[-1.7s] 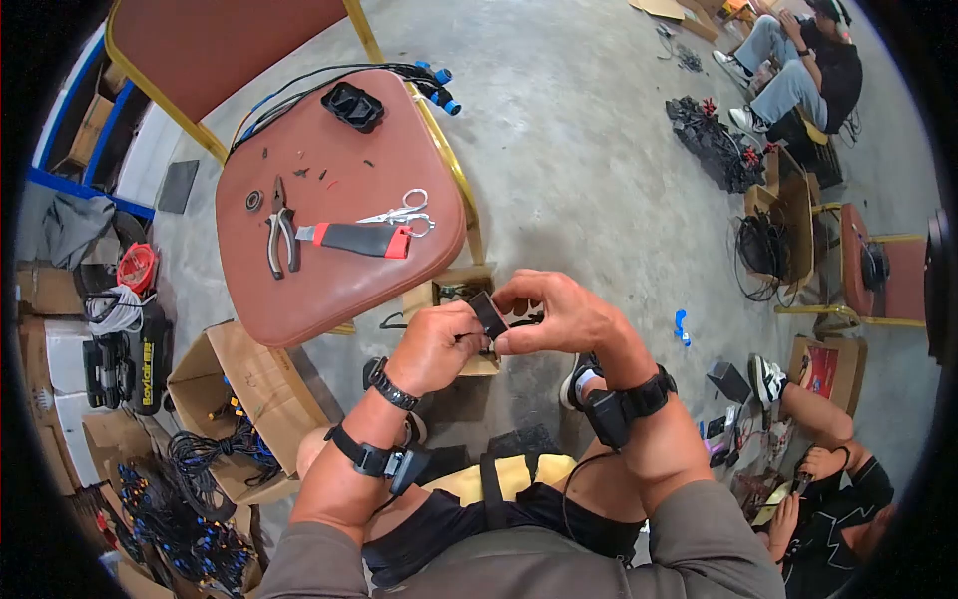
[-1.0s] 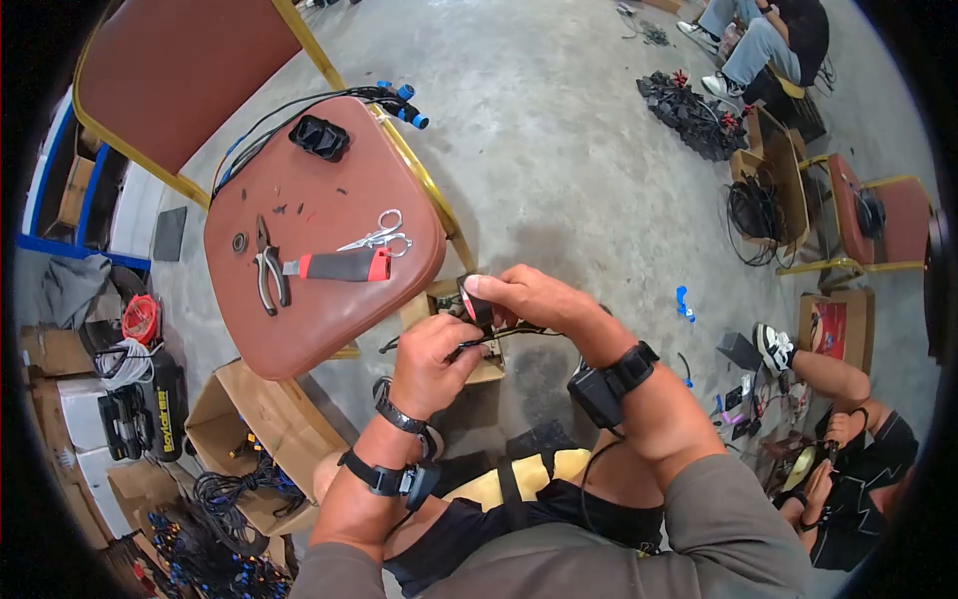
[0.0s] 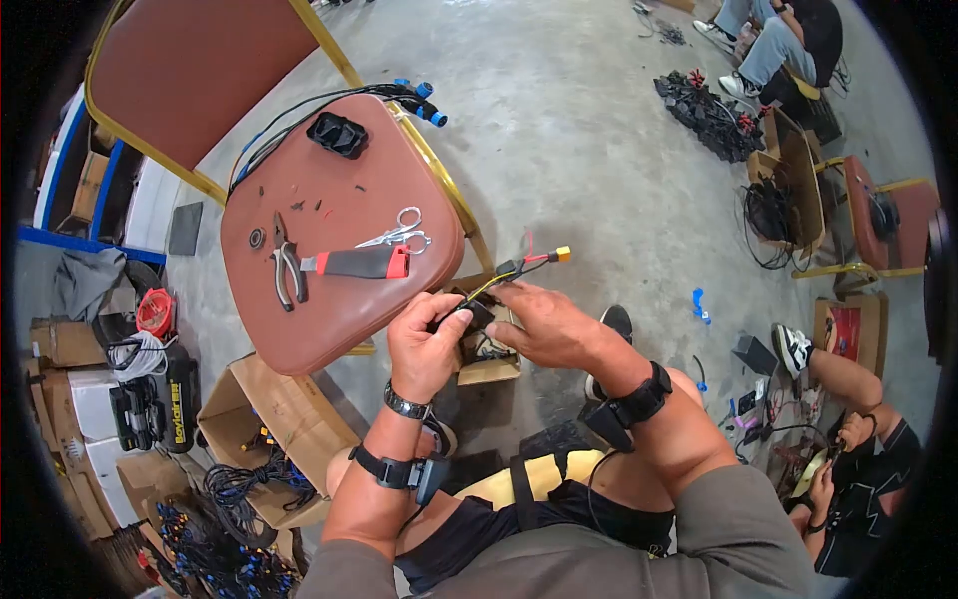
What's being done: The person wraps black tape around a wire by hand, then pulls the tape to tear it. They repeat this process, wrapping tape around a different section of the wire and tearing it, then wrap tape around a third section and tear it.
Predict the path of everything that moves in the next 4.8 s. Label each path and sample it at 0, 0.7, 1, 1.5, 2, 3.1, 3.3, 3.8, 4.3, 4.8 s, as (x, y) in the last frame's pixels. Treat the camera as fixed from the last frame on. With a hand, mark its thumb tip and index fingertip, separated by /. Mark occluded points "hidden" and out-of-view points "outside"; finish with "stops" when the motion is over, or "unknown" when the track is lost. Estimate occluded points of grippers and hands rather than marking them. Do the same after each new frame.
roll of black electrical tape: (479, 316) (479, 307) (478, 310) (501, 326) (496, 319) (509, 305) (507, 308) (486, 357) (479, 306) (481, 324)
wire harness with yellow connector: (479, 292) (477, 287) (473, 286) (474, 286) (486, 321) (533, 336) (534, 340) (508, 325) (477, 291) (472, 292)
left hand: (464, 314)/(462, 301) (452, 318)/(460, 299) (453, 311)/(458, 291) (458, 309)/(457, 287) (471, 330)/(480, 319) (505, 355)/(512, 342) (504, 353)/(517, 343) (490, 337)/(487, 327) (454, 315)/(451, 311) (456, 323)/(461, 314)
right hand: (494, 327)/(489, 289) (482, 327)/(469, 303) (483, 321)/(473, 307) (488, 313)/(476, 300) (499, 349)/(484, 302) (497, 271)/(511, 314) (493, 269)/(523, 323) (495, 278)/(502, 274) (484, 325)/(482, 286) (483, 330)/(480, 315)

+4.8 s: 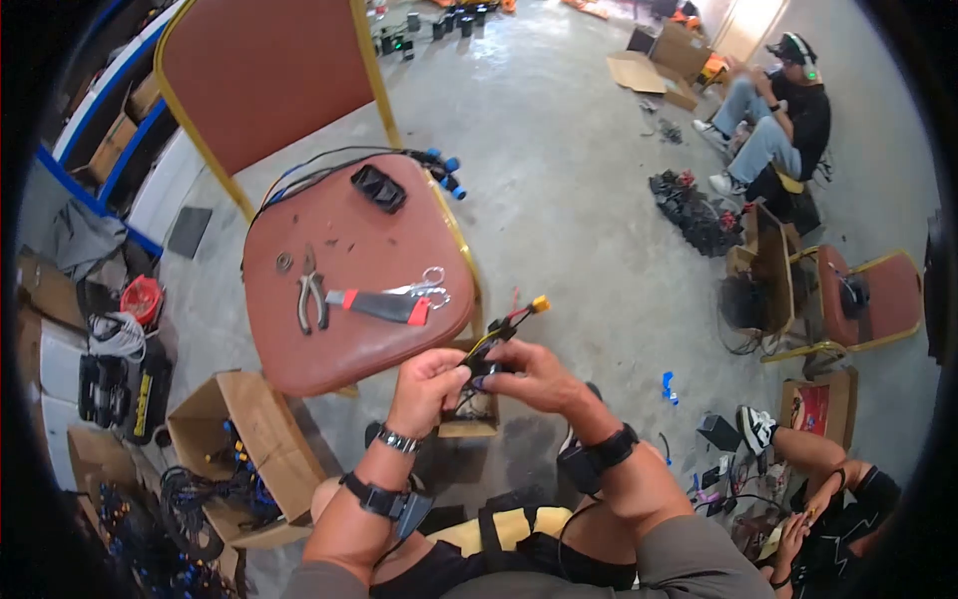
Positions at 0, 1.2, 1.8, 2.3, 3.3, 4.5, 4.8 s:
roll of black electrical tape: (484, 374) (500, 378) (518, 357) (514, 367) (495, 364) (507, 379) (503, 382)
wire harness with yellow connector: (481, 346) (491, 354) (526, 386) (533, 392) (493, 349) stops
left hand: (465, 369)/(469, 363) (475, 368)/(480, 357) (498, 399)/(500, 391) (508, 402)/(513, 391) (482, 371)/(488, 360) (476, 366)/(479, 358) (471, 367)/(476, 359)
right hand: (486, 379)/(483, 367) (500, 393)/(487, 360) (520, 342)/(514, 369) (515, 331)/(512, 365) (493, 380)/(484, 359) (496, 375)/(487, 378) (496, 385)/(490, 383)

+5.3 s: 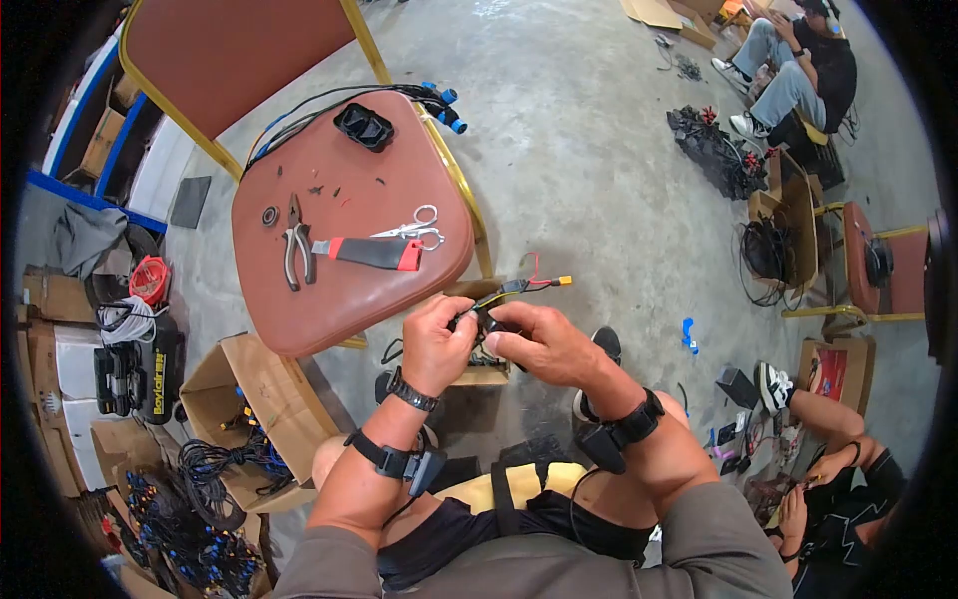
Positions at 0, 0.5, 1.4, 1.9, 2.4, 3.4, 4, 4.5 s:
roll of black electrical tape: (501, 329) (504, 335) (518, 304) (517, 313) (499, 375) (503, 322) (505, 328) (510, 337)
wire harness with yellow connector: (485, 301) (490, 308) (524, 340) (528, 343) (510, 339) (496, 312) (487, 293) (488, 296)
left hand: (469, 313)/(471, 304) (476, 319)/(480, 310) (500, 346)/(500, 336) (507, 354)/(510, 343) (499, 346)/(493, 337) (481, 328)/(487, 319) (467, 317)/(478, 300) (468, 312)/(472, 294)
right hand: (491, 338)/(486, 327) (509, 370)/(484, 314) (517, 288)/(517, 310) (517, 275)/(522, 315) (517, 279)/(521, 288) (490, 335)/(475, 306) (494, 320)/(480, 318) (496, 315)/(480, 323)

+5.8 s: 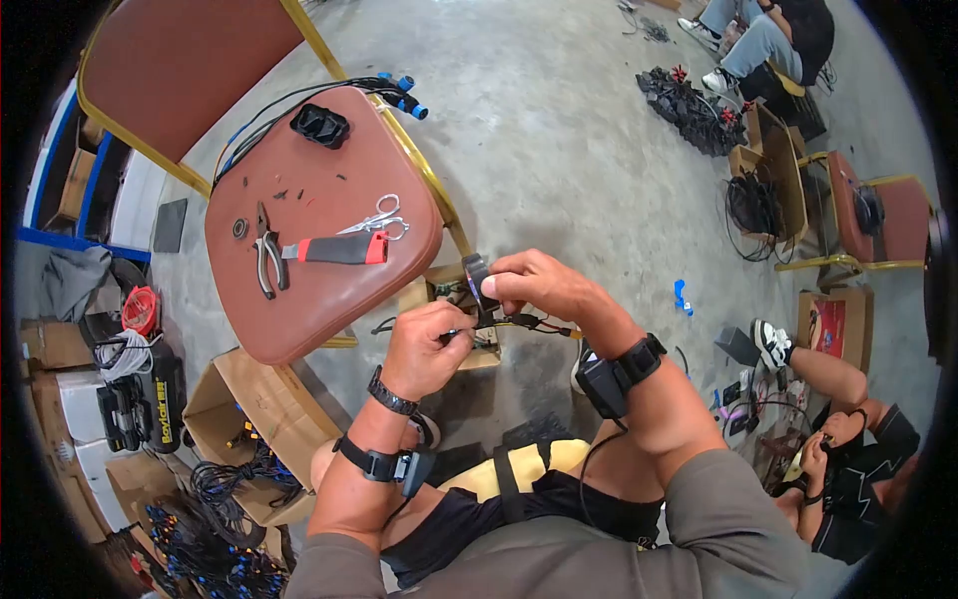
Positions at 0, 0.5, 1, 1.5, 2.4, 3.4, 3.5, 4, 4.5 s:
roll of black electrical tape: (479, 282) (480, 283) (482, 331) (466, 300) (474, 292) (475, 316) (476, 317) (490, 321) (456, 303)
wire harness with yellow connector: (488, 323) (501, 321) (479, 305) (462, 274) (466, 281) (455, 276) stops
left hand: (463, 334)/(469, 325) (480, 330)/(479, 319) (467, 318)/(461, 310) (455, 299)/(449, 300) (448, 308)/(459, 299) (439, 299)/(442, 286) (440, 299)/(443, 286) (441, 296)/(441, 283) (439, 294)/(435, 283)
right hand: (481, 287)/(490, 300) (477, 270)/(498, 306) (498, 238)/(511, 253) (489, 296)/(497, 298) (474, 294)/(472, 290) (460, 305)/(448, 297) (460, 307)/(449, 299) (465, 298)/(459, 303) (460, 311)/(456, 277)

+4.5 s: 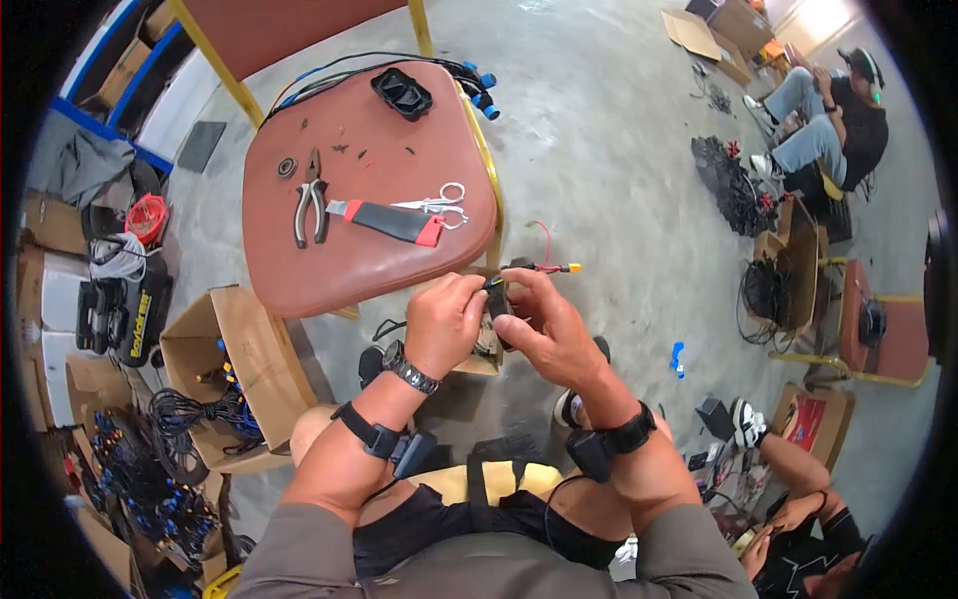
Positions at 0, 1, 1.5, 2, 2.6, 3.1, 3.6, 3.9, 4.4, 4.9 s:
roll of black electrical tape: (498, 307) (529, 301) (529, 310) (512, 356) (499, 306) (520, 305) (517, 326) (522, 327) (505, 308) (515, 322)
wire harness with yellow connector: (497, 279) (524, 336) (533, 342) (523, 330) (506, 288) (511, 299) (503, 283) (501, 282) (500, 284) (523, 319)
left hand: (480, 294)/(481, 282) (504, 345)/(505, 332) (509, 347)/(511, 334) (504, 340)/(508, 327) (487, 303)/(484, 301) (494, 318)/(500, 309) (483, 299)/(490, 288) (485, 299)/(489, 284) (482, 297)/(481, 285) (490, 324)/(495, 318)
right hand: (503, 316)/(504, 283) (526, 292)/(526, 306) (535, 266)/(530, 309) (540, 262)/(538, 295) (556, 308)/(560, 312) (513, 321)/(506, 308) (510, 308)/(497, 303) (512, 309)/(497, 308) (503, 322)/(499, 297) (510, 350)/(521, 304)

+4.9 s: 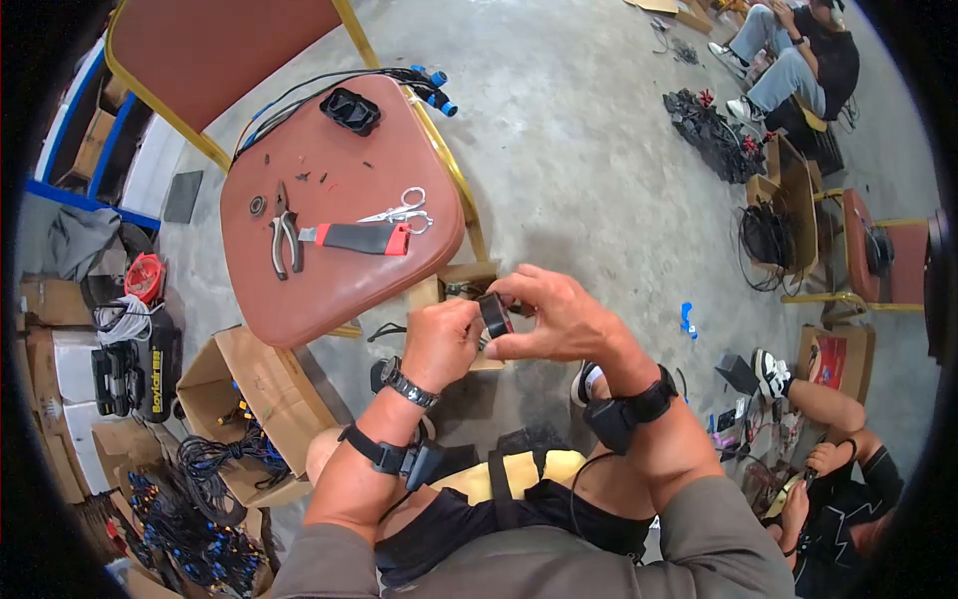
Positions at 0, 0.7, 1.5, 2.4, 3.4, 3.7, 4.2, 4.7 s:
roll of black electrical tape: (494, 314) (509, 286) (487, 346) (489, 305) (526, 288) (522, 292) (505, 307) (496, 290)
wire harness with yellow connector: (506, 310) (515, 324) (493, 309) (482, 292) (491, 273) (490, 272) (481, 275) (477, 269)
left hand: (474, 321)/(478, 314) (494, 334)/(495, 327) (481, 320)/(479, 310) (470, 312)/(477, 302) (468, 316)/(471, 306) (473, 313)/(479, 302) (467, 307)/(474, 299) (466, 299)/(467, 294)
right hand: (493, 344)/(498, 296) (497, 280)/(509, 296) (535, 234)/(532, 242) (481, 315)/(476, 311) (505, 239)/(493, 259) (495, 249)/(488, 264) (477, 275)/(485, 294) (469, 308)/(470, 295)

